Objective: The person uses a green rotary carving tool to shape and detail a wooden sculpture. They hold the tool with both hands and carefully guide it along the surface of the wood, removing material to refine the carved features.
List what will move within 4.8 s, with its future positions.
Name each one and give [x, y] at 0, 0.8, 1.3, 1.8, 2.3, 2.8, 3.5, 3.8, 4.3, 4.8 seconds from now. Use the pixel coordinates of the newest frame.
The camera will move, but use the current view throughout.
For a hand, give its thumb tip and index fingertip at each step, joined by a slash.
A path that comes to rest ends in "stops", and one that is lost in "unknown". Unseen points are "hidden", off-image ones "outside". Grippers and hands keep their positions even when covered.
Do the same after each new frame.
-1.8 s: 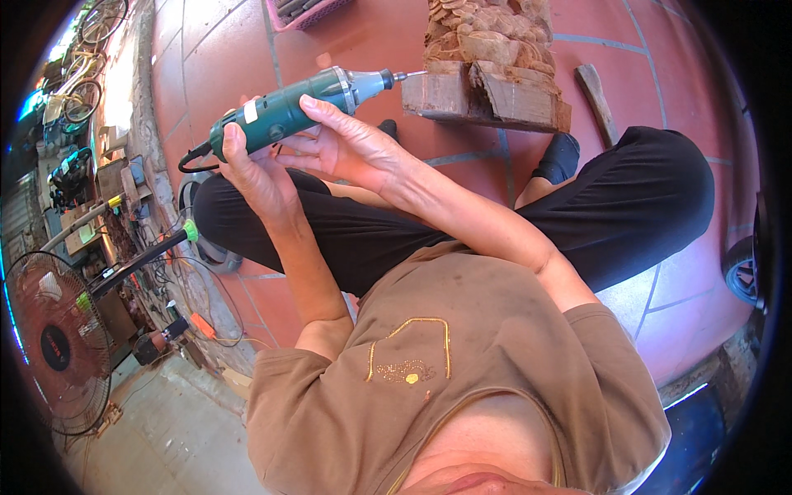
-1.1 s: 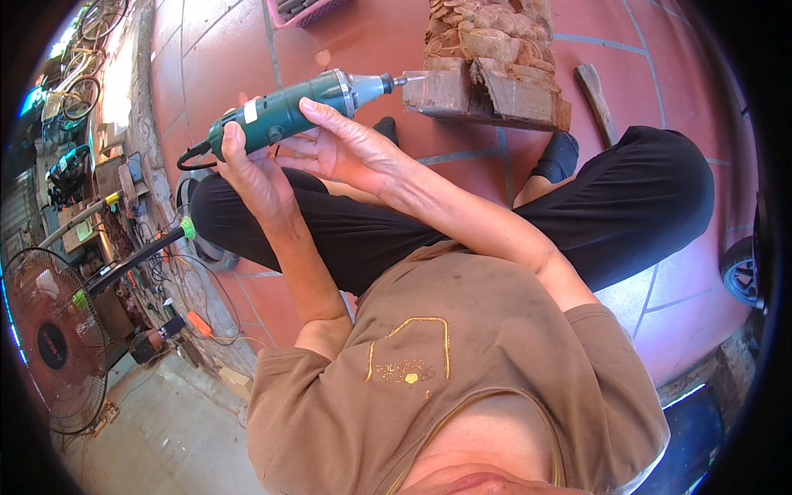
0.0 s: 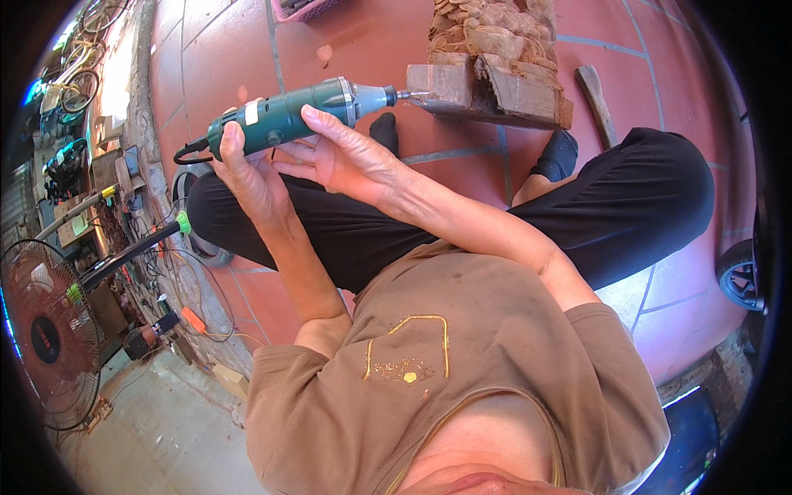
green rotary carving tool: [293, 115] [293, 111] [295, 117] [294, 113] [294, 109] [295, 102] [296, 97] [294, 104] stops
right hand: [309, 109]/[282, 110] [310, 104]/[281, 105] [309, 112]/[283, 112] [311, 106]/[283, 106] [310, 102]/[283, 104] [310, 95]/[284, 97] [313, 87]/[285, 93] [310, 96]/[285, 98] [312, 89]/[284, 94] [309, 98]/[285, 99]

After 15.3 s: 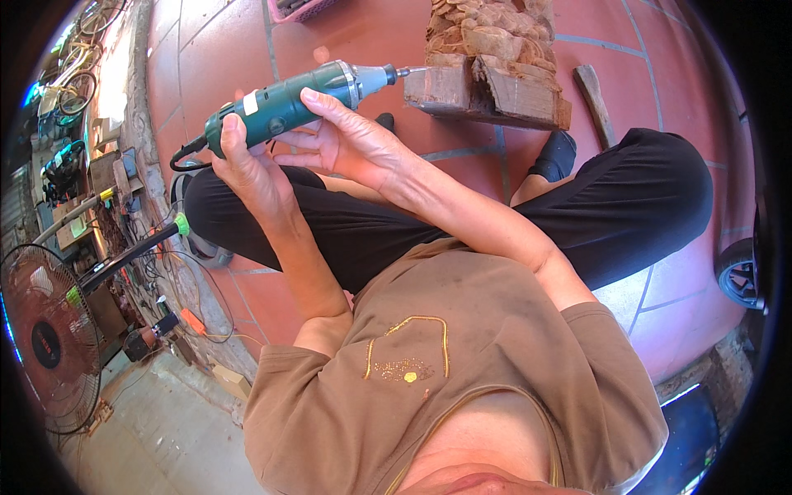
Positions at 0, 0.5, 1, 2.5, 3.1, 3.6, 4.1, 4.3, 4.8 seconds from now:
green rotary carving tool: [292, 103] [290, 109] [290, 104] [287, 126] [289, 122] stops
left hand: [226, 120]/[241, 104] [225, 126]/[233, 110] [226, 121]/[239, 104] [217, 143]/[233, 124] [221, 136]/[233, 118] stops
right hand: [309, 92]/[280, 100] [305, 102]/[279, 102] [307, 94]/[279, 99] [301, 122]/[276, 122] [303, 118]/[277, 116] stops

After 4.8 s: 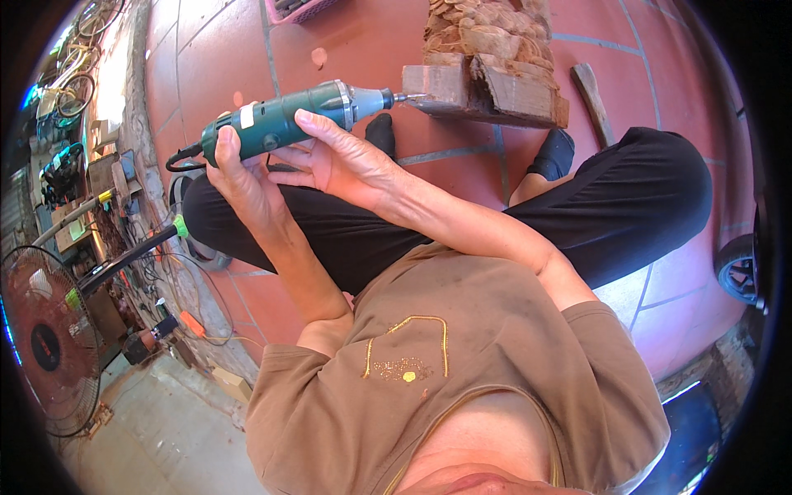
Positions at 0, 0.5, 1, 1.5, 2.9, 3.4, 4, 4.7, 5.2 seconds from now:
right hand: [303, 113]/[276, 113] [304, 111]/[277, 111] [305, 103]/[280, 103] [305, 97]/[283, 98] [301, 108]/[282, 109] [307, 96]/[280, 101] [306, 95]/[280, 100] [302, 112]/[279, 111] [301, 119]/[274, 119]

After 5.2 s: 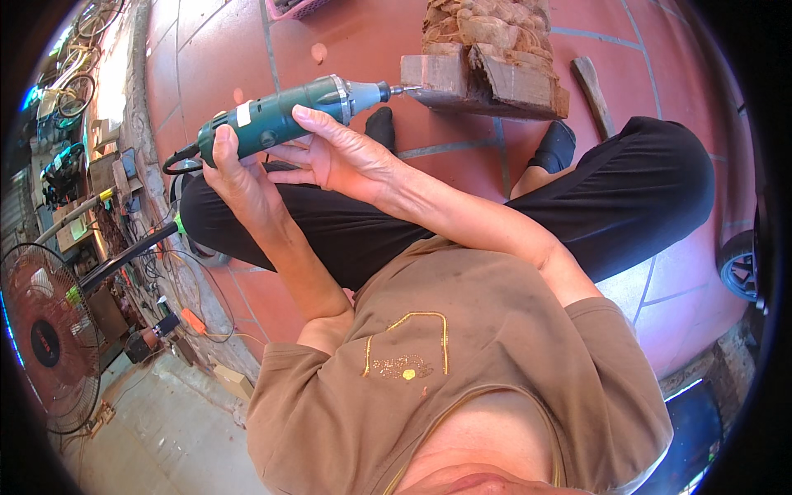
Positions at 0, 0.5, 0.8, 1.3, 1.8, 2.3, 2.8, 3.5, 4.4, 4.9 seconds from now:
green rotary carving tool: [285, 115] [285, 109] [287, 103] [289, 96] [290, 94] [286, 104] [286, 113] [319, 93] [361, 83] [365, 80]
left hand: [224, 129]/[230, 113] [224, 125]/[225, 113] [224, 120]/[221, 111] [225, 113]/[235, 99] [226, 113]/[236, 99] [222, 120]/[234, 106] [220, 127]/[233, 110] [235, 108]/[253, 81] [282, 81]/[290, 62] [278, 77]/[294, 58]
right hand: [298, 109]/[272, 110] [299, 103]/[275, 104] [299, 95]/[275, 99] [303, 86]/[278, 92] [304, 84]/[281, 90] [300, 99]/[278, 98] [298, 109]/[272, 108] [333, 98]/[305, 88] [384, 87]/[343, 76] [389, 82]/[348, 77]

